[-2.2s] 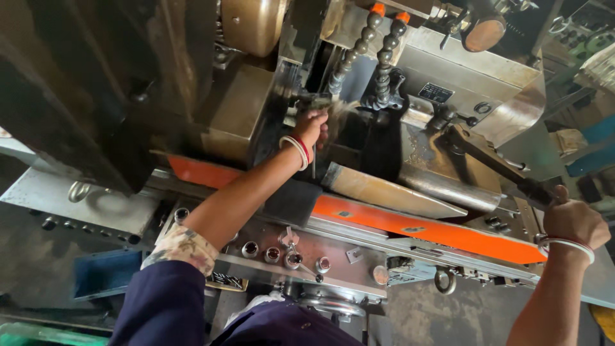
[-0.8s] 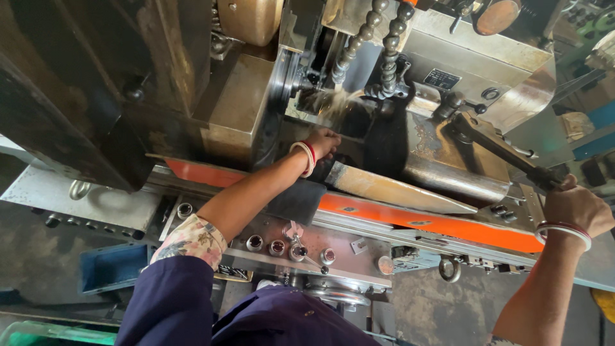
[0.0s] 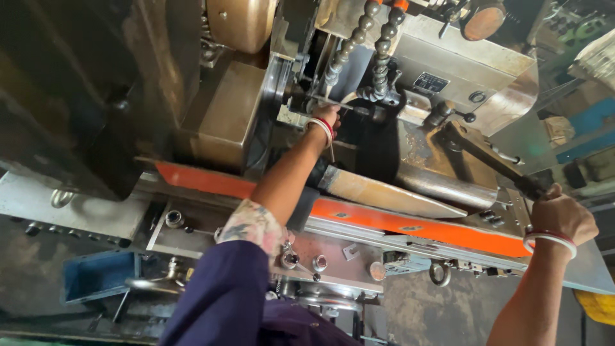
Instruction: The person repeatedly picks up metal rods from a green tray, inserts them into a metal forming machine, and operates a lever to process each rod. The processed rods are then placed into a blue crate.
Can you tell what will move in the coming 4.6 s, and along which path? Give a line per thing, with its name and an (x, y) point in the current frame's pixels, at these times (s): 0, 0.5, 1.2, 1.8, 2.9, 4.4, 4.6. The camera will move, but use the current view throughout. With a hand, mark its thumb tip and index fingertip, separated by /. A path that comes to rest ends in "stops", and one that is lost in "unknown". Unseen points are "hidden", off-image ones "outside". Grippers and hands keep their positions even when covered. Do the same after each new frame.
steel rod: (332, 102) (339, 104) (336, 102) (333, 130) (327, 109) (321, 118) (318, 114)
steel rod: (332, 146) (338, 134) (335, 136) (339, 135) (334, 102) (331, 102) hidden
left hand: (340, 101)/(341, 105) (333, 85)/(335, 94) (323, 87)/(333, 94) (320, 106)/(330, 109) (312, 89)/(318, 86) (327, 97)/(329, 93) (340, 111)/(337, 109)
right hand: (559, 185)/(552, 214) (561, 186)/(554, 214) (565, 193)/(560, 216) (567, 188)/(560, 203) (548, 188)/(561, 201) (514, 229)/(499, 221) (275, 257)/(273, 236)

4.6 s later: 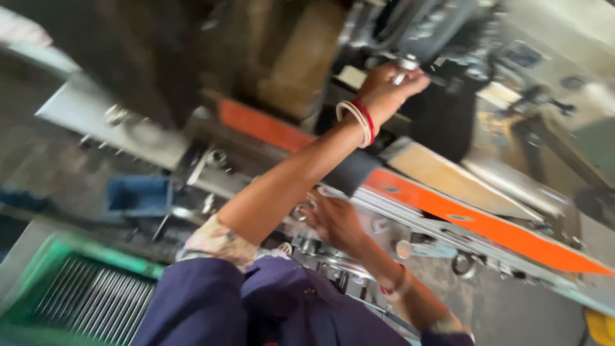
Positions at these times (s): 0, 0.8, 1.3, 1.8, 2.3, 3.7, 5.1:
steel rod: (400, 77) (93, 226) (35, 270) outside outside hidden hidden
steel rod: hidden hidden hidden hidden (37, 293) outside outside
left hand: (424, 77)/(419, 75) (73, 206)/(87, 222) (21, 255)/(41, 263) outside outside (6, 342)/(20, 338) outside
right hand: (313, 217)/(315, 196) (125, 217)/(133, 232) (48, 261)/(68, 269) (12, 338)/(5, 331) (53, 299)/(50, 299) outside outside

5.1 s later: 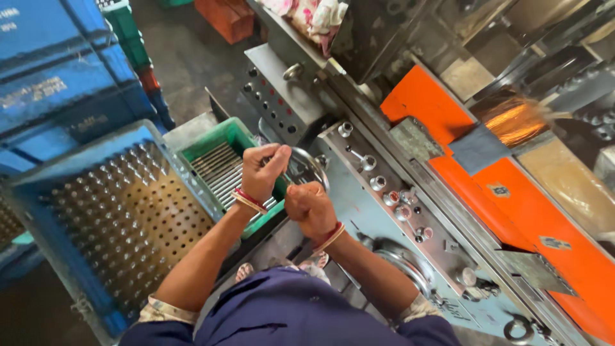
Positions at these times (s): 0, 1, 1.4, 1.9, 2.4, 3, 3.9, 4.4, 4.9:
steel rod: (281, 173) (349, 115) (503, 90) (478, 143) hidden hidden (503, 147) (516, 142) (511, 139)
left hand: (285, 148)/(284, 166) (368, 79)/(369, 83) (540, 51)/(533, 54) (515, 124)/(511, 126) (510, 140)/(506, 142) (510, 142)/(506, 144) (540, 120)/(538, 123) (542, 106)/(538, 112) (532, 96)/(529, 105)
right hand: (296, 185)/(307, 208) (489, 271)/(494, 269) outside outside outside outside outside outside outside

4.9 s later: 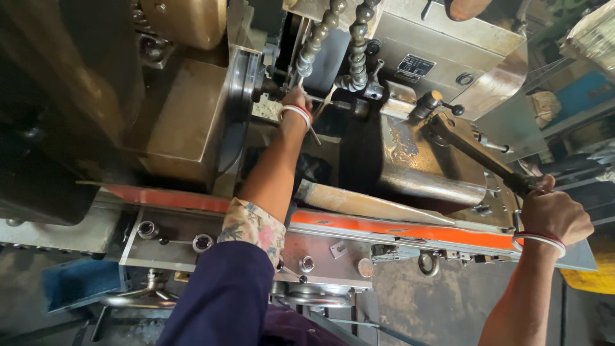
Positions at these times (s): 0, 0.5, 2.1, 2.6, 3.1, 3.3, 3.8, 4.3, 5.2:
long dark machine lever: (483, 157) (486, 155) (492, 150) (490, 150) (481, 155) (486, 152) (468, 164) hidden hidden
steel rod: (317, 100) (315, 97) (307, 124) (306, 104) (302, 101) (301, 101) (313, 132) (2, 306) outside
steel rod: (313, 131) (316, 133) (315, 130) (310, 97) (307, 94) (309, 94) hidden hidden hidden
left hand: (300, 76)/(304, 86) (303, 80)/(313, 85) (316, 135)/(307, 113) (290, 81)/(291, 82) (288, 82)/(286, 81) (286, 82)/(285, 80) (320, 106)/(322, 95) outside outside
right hand: (551, 177)/(550, 211) (552, 179)/(553, 209) (560, 173)/(553, 196) (560, 175)/(553, 198) (546, 185)/(550, 217) (538, 182)/(548, 200) (294, 270)/(298, 259) (157, 278)/(155, 244) outside

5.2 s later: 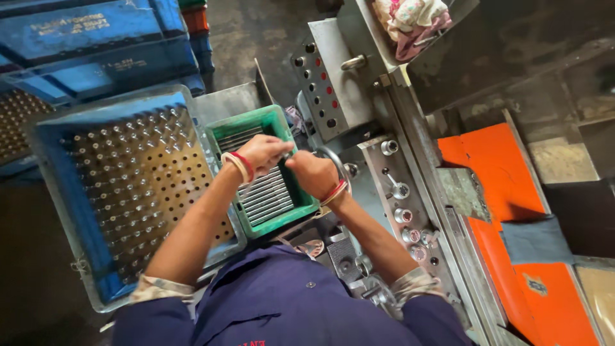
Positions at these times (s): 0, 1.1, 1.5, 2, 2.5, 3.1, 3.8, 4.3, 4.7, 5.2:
steel rod: (288, 154) (151, 166) hidden hidden hidden hidden hidden hidden hidden hidden
steel rod: hidden (237, 136) (245, 160) (224, 168) (271, 196) (304, 225) (303, 220) (257, 203) (454, 181) (573, 226)
left hand: (290, 141)/(280, 153) (159, 159)/(159, 162) (168, 143)/(166, 150) (197, 144)/(200, 162) (263, 161)/(270, 166) (303, 204)/(298, 214) (313, 199)/(304, 212) (267, 166)/(266, 168) (494, 156)/(492, 157) outside
right hand: (291, 159)/(299, 165) (228, 140)/(227, 141) (235, 163)/(241, 158) (242, 190)/(248, 189) (276, 224)/(284, 221) (309, 249)/(311, 241) (315, 239)/(320, 263) (392, 301)/(387, 313) outside outside

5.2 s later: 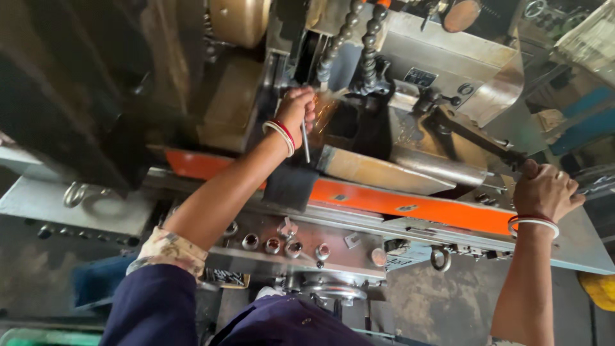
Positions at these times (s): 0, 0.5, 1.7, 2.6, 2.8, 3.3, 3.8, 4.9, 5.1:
steel rod: hidden hidden hidden (331, 97) (331, 97) (334, 96) (333, 95) (326, 117) (319, 111)
steel rod: (305, 136) (304, 156) (296, 164) hidden hidden (338, 127) (334, 126) (336, 124) (327, 116)
left hand: (312, 93)/(311, 92) (323, 128)/(323, 130) (318, 137)/(317, 136) (325, 135)/(324, 134) (330, 118)/(329, 117) (331, 80)/(333, 89) (328, 82)/(329, 91) (316, 101)/(324, 99) (313, 92)/(318, 94)
right hand: (533, 163)/(543, 176) (539, 156)/(541, 181) (541, 158)/(540, 182) (546, 155)/(546, 185) (546, 156)/(547, 183) (551, 162)/(550, 188) (552, 164)/(550, 189) (554, 158)/(548, 178) (555, 158)/(550, 179)

